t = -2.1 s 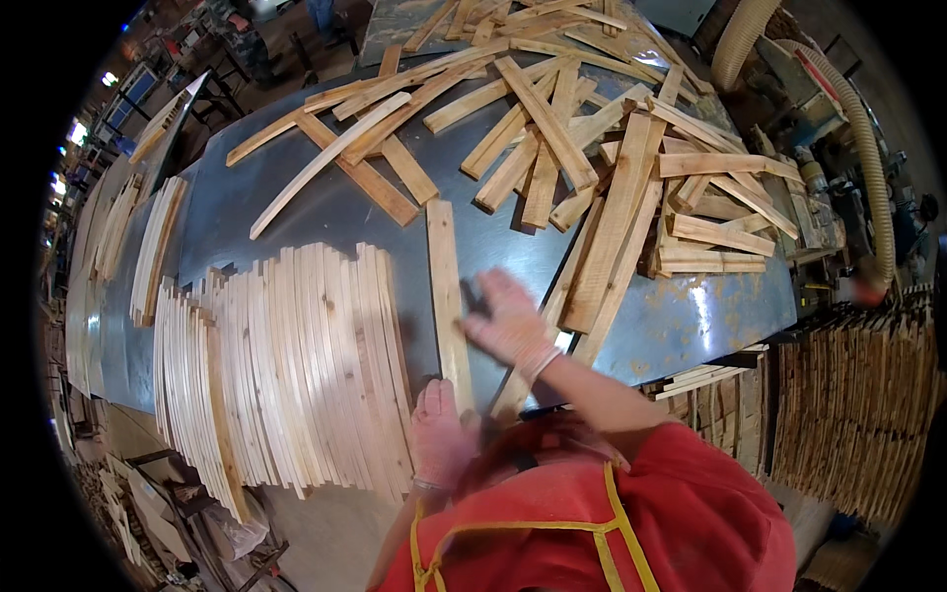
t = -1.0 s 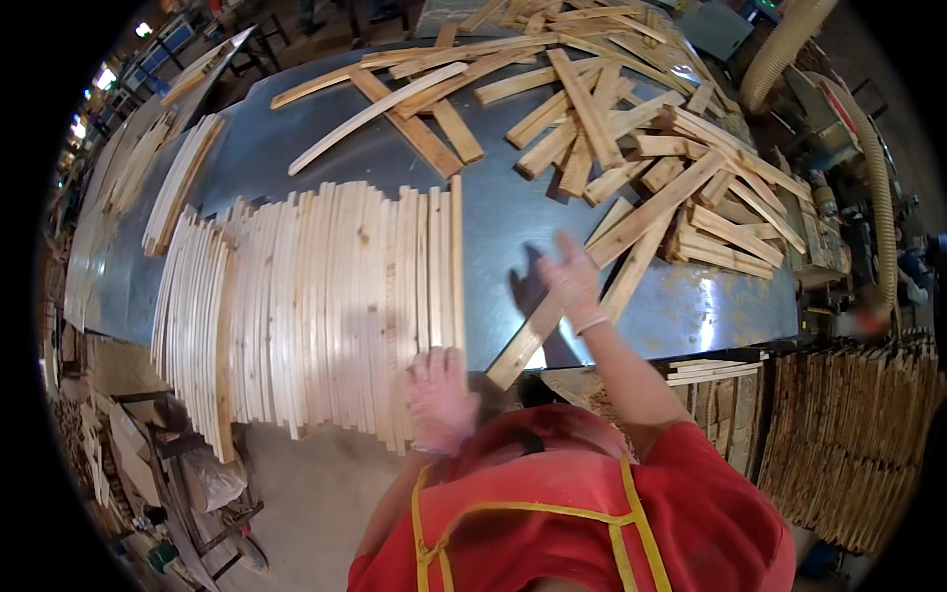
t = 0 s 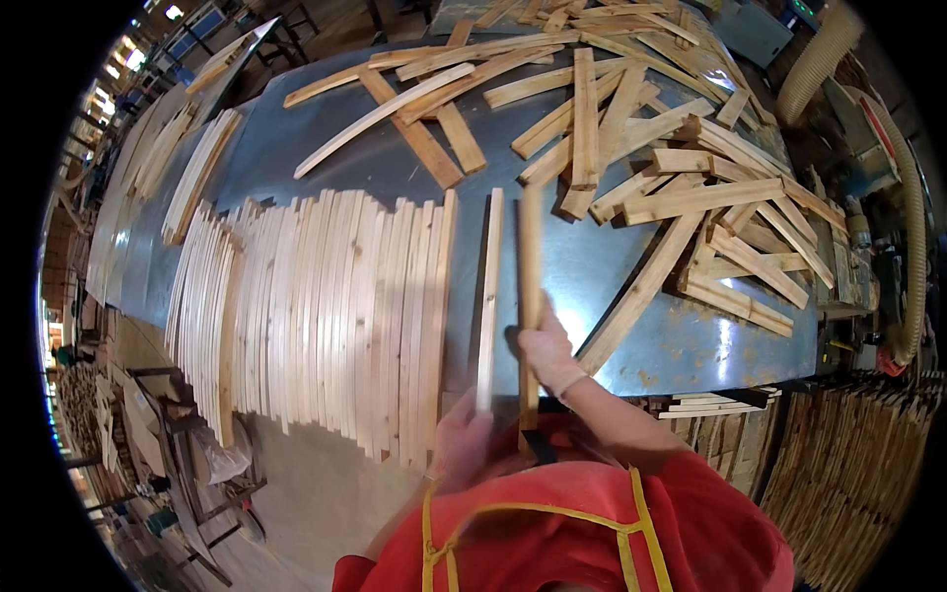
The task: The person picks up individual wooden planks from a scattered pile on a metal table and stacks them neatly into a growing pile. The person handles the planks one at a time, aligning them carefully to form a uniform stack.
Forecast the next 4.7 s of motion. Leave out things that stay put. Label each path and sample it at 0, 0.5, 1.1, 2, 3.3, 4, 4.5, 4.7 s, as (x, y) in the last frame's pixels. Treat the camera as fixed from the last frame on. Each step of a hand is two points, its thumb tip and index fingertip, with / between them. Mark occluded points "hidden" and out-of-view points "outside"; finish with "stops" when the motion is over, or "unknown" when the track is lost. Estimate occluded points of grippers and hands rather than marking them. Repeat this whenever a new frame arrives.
pale wooden plank: (490, 308) (452, 307) (443, 302) hidden hidden hidden hidden hidden
tan wooden plank: (530, 303) (464, 310) (456, 307) hidden hidden hidden hidden hidden
tan wooden plank: (641, 292) (644, 295) (580, 319) (477, 331) hidden hidden hidden hidden
tan wooden plank: (703, 198) (703, 198) (681, 204) (493, 334) hidden hidden hidden hidden
bundle of wooden planks: hidden hidden hidden (458, 330) (463, 132) (468, 324) (464, 324) (451, 309)
left hand: (490, 411)/(486, 391) (470, 412)/(452, 373) (523, 400)/(519, 358) (363, 436)/(364, 432) (397, 298)/(323, 242) (367, 374)/(366, 351) (476, 474)/(474, 467) (489, 410)/(479, 386)
right hand: (525, 330)/(540, 292) (628, 279)/(657, 265) (670, 189)/(671, 193) (501, 337)/(510, 315) (551, 212)/(576, 142) (509, 339)/(503, 308) (471, 327)/(490, 295) (466, 330)/(489, 298)

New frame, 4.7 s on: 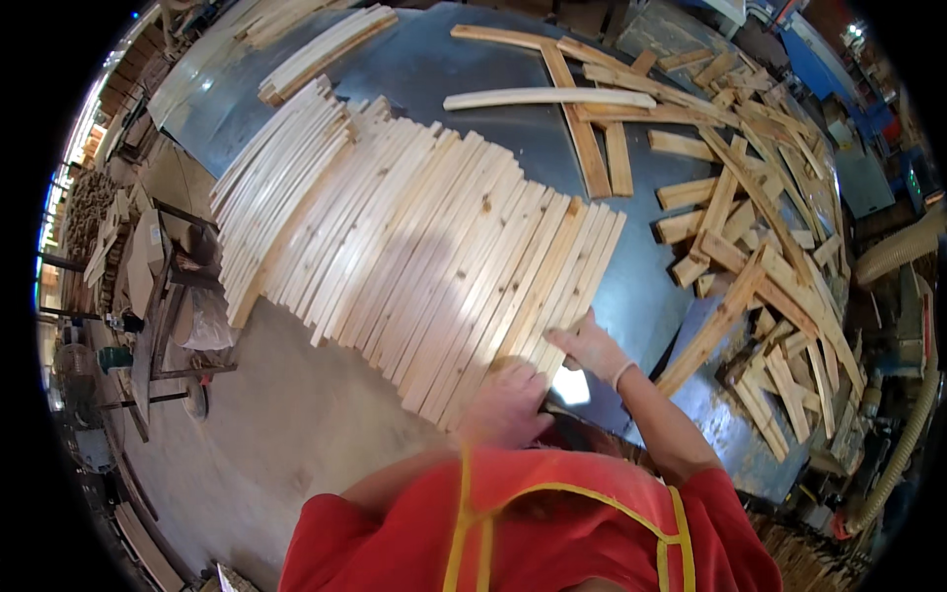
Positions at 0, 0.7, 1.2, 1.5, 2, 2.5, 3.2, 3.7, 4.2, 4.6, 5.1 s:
bundle of wooden planks: (550, 308) (486, 251) (377, 185) (341, 164) (342, 180) (342, 180) (342, 180) hidden hidden hidden hidden
row of stacked wooden planks: (414, 255) (355, 213) (307, 174) (284, 151) (289, 163) stops
pair of wooden planks: (713, 323) (713, 323) (713, 323) (713, 323) (634, 279) (450, 174) (363, 180) hidden hidden hidden hidden
long whitish wooden plank: (550, 96) (550, 96) (550, 96) (550, 96) (550, 96) (550, 96) (550, 96) (505, 84) (533, 44) (494, 109) (427, 205)
brown wooden plank: (577, 121) (577, 121) (577, 121) (577, 121) (577, 121) (577, 121) (577, 121) (577, 121) (577, 121) (495, 123) (445, 207)
tan wooden plank: hidden hidden hidden hidden (752, 249) (752, 249) (521, 196) (678, 150) (664, 135) (661, 139) (455, 209)
golden brown wooden plank: hidden hidden hidden (626, 109) (626, 109) (626, 109) (626, 109) (626, 109) (626, 109) (624, 158) (479, 228)
left hand: (546, 416)/(544, 390) (484, 305)/(484, 315) (363, 272)/(374, 240) (334, 240)/(337, 211) (454, 277)/(471, 236) (424, 243)/(418, 208) (386, 246)/(383, 206) (471, 98)/(478, 80) (486, 83)/(472, 67) (488, 138)/(487, 133) (437, 253)/(434, 226)
right hand: (550, 333)/(575, 312) (515, 270)/(530, 287) (371, 193)/(390, 206) (394, 159)/(420, 148) (603, 304)/(661, 292) (493, 225)/(512, 206) (557, 251)/(573, 225) (665, 152)/(665, 154) (658, 119)/(660, 134) (642, 135)/(667, 143) (452, 229)/(484, 212)

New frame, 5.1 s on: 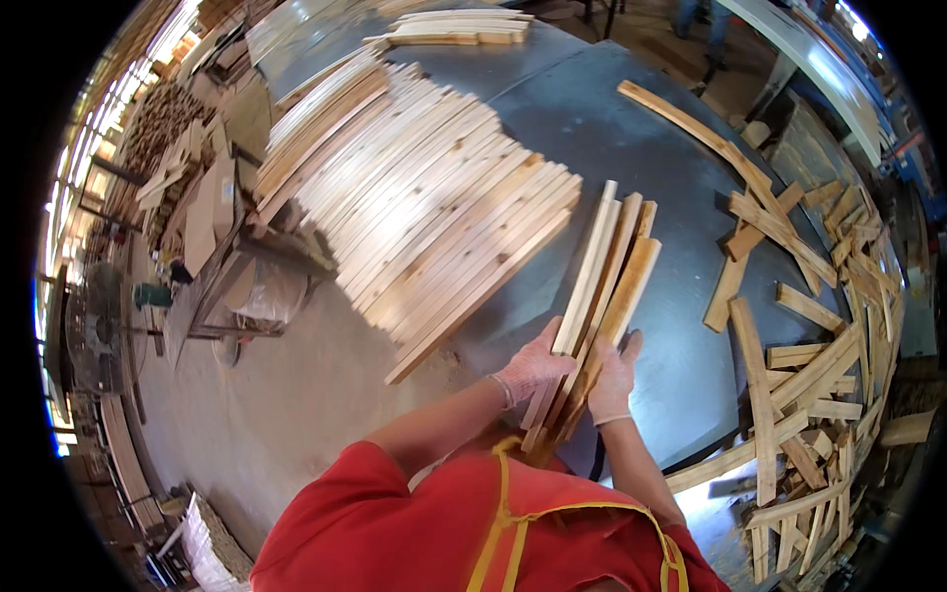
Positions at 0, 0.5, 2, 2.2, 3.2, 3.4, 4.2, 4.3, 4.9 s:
long whitish wooden plank: (573, 303) (512, 278) (496, 299) (496, 299) hidden hidden hidden hidden hidden
brown wooden plank: (589, 311) (528, 286) hidden hidden hidden hidden hidden hidden hidden
tan wooden plank: (599, 318) (536, 300) hidden hidden hidden hidden hidden hidden hidden
golden brown wooden plank: (610, 337) (541, 318) (541, 318) (530, 333) (490, 225) (425, 187) (514, 251) (657, 230) hidden
bark-edged wooden plank: hidden hidden (416, 193) (408, 206) (408, 206) (408, 206) (464, 236) (446, 221) (393, 176)
left hand: (572, 363)/(572, 325) (502, 353)/(492, 303) (359, 256)/(363, 224) (374, 357)/(363, 341) (421, 328)/(419, 307) (360, 273)/(360, 248) (431, 313)/(444, 298) (407, 299)/(414, 282) (349, 245)/(347, 229)
right hand: (594, 345)/(622, 326) (608, 345)/(627, 312) (564, 349)/(581, 334) (509, 338)/(535, 328) (534, 349)/(544, 323) (573, 354)/(591, 331) (475, 296)/(492, 286) (623, 272)/(619, 262) (468, 381)/(469, 387)

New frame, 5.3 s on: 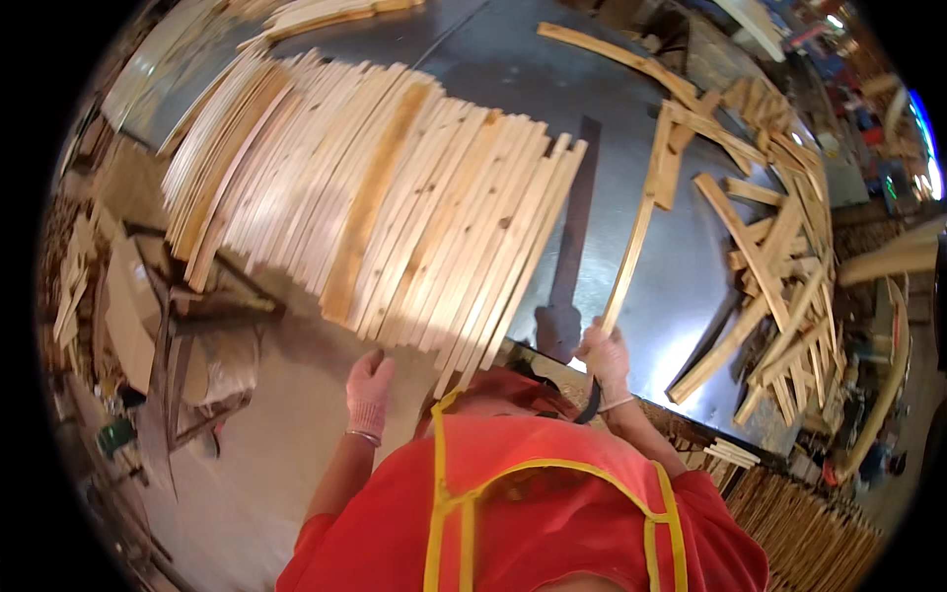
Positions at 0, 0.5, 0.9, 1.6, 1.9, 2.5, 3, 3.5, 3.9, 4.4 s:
bark-edged wooden plank: (374, 200) (374, 200) (374, 200) (391, 163) (375, 151) (339, 172) stops
knotty wooden plank: (436, 225) (436, 228) (431, 210) (409, 162) (390, 149) (360, 176) (360, 176) hidden hidden hidden
tan wooden plank: (721, 351) (721, 351) (721, 351) (721, 351) (721, 351) (626, 320) (680, 212) (649, 239) (608, 234) (617, 213)
pair of pale wooden planks: hidden hidden hidden hidden hidden hidden (760, 251) (760, 251) (786, 223) (769, 217)
left hand: (386, 360)/(380, 353) (384, 329)/(392, 341) (358, 275)/(385, 277) (388, 264)/(368, 225) (340, 241)/(334, 197) (463, 309)/(455, 265) (503, 343)/(501, 311) (544, 330)/(545, 276) (547, 321)/(537, 265) (571, 299)/(566, 275)
right hand: (589, 324)/(593, 320) (705, 228)/(695, 218) (523, 285)/(535, 263) (497, 287)/(530, 253) (621, 284)/(647, 270) (632, 314)/(654, 301) (592, 243)/(604, 234) (634, 253)/(631, 241) (770, 222)/(792, 217) (735, 254)/(734, 230)

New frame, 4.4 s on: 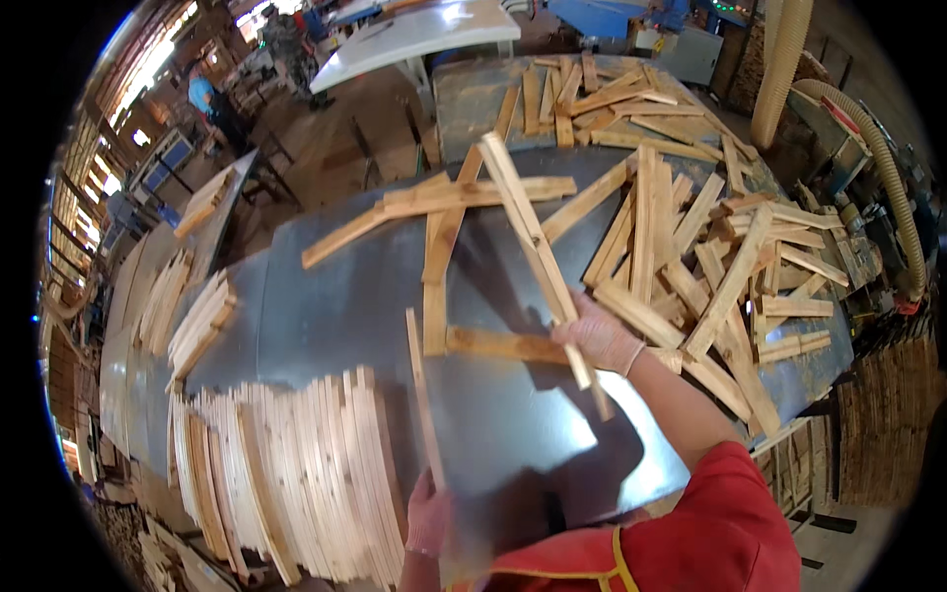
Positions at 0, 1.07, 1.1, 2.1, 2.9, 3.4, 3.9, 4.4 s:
tan wooden plank: (425, 400) (406, 470) (406, 470) hidden hidden hidden hidden hidden
pair of pale wooden planks: (543, 266) (416, 484) (416, 484) hidden hidden hidden hidden hidden
golden brown wooden plank: (540, 349) (542, 383) (546, 403) (435, 470) (429, 462) (427, 484) hidden hidden
tan wooden plank: hidden hidden hidden (499, 449) (428, 452) (426, 470) (426, 470) hidden
tan wooden plank: hidden hidden hidden (554, 372) (534, 394) (485, 410) (481, 390) (430, 478)
tan wooden plank: hidden hidden hidden hidden (563, 432) (511, 442) (505, 414) (451, 479)
tan wooden plank: hidden hidden hidden (686, 283) (686, 283) (515, 357) (566, 431) (476, 483)
left hand: (448, 490)/(440, 468) (513, 509)/(481, 478) (520, 501)/(486, 471) (451, 517)/(439, 497) (453, 532)/(429, 512) (507, 533)/(471, 508) (497, 494)/(461, 466) (484, 561)/(468, 538)
right hand: (553, 336)/(552, 292) (571, 409)/(575, 378) (566, 428)/(570, 395) (470, 441)/(479, 423) (551, 432)/(557, 391) (564, 367)/(555, 330) (567, 428)/(565, 429) (487, 498)/(498, 482)

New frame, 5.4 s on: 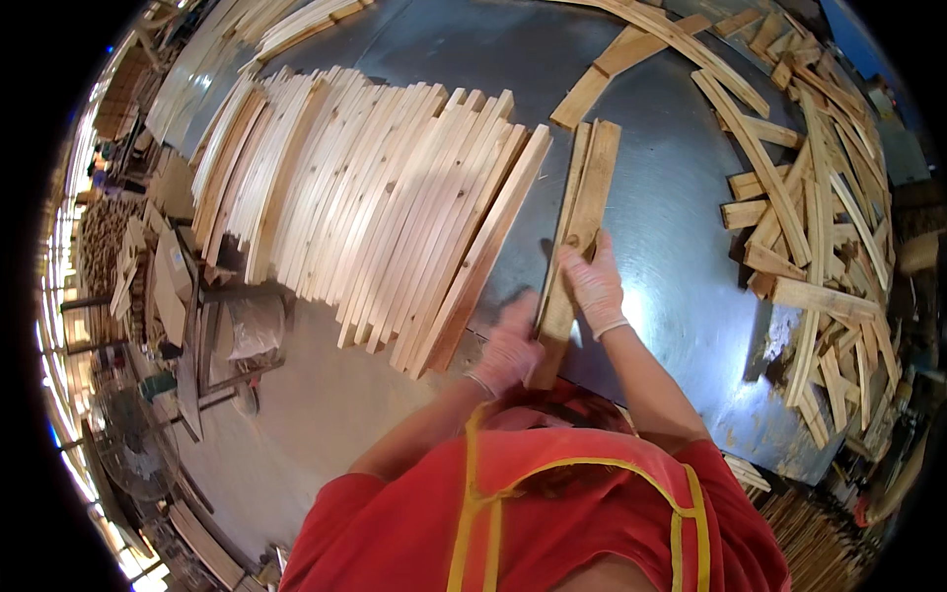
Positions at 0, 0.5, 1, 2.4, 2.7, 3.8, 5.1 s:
knotty wooden plank: (580, 244) (606, 267) (544, 285) hidden hidden hidden hidden
tan wooden plank: hidden hidden hidden (733, 276) (675, 312) (636, 239) hidden
batch of aligned wooden planks: hidden hidden hidden (453, 242) (453, 242) (453, 242) (525, 254)
left hand: (544, 345)/(539, 293) (480, 311)/(470, 286) (469, 339)/(476, 306) (582, 379)/(592, 334) (591, 367)/(594, 320) (593, 316)/(580, 257) (417, 334)/(401, 322)
right hand: (563, 250)/(597, 228) (611, 276)/(643, 231) (558, 281)/(600, 251) (707, 328)/(750, 307) (679, 312)/(705, 290) (779, 292)/(815, 276) (605, 227)/(626, 208)

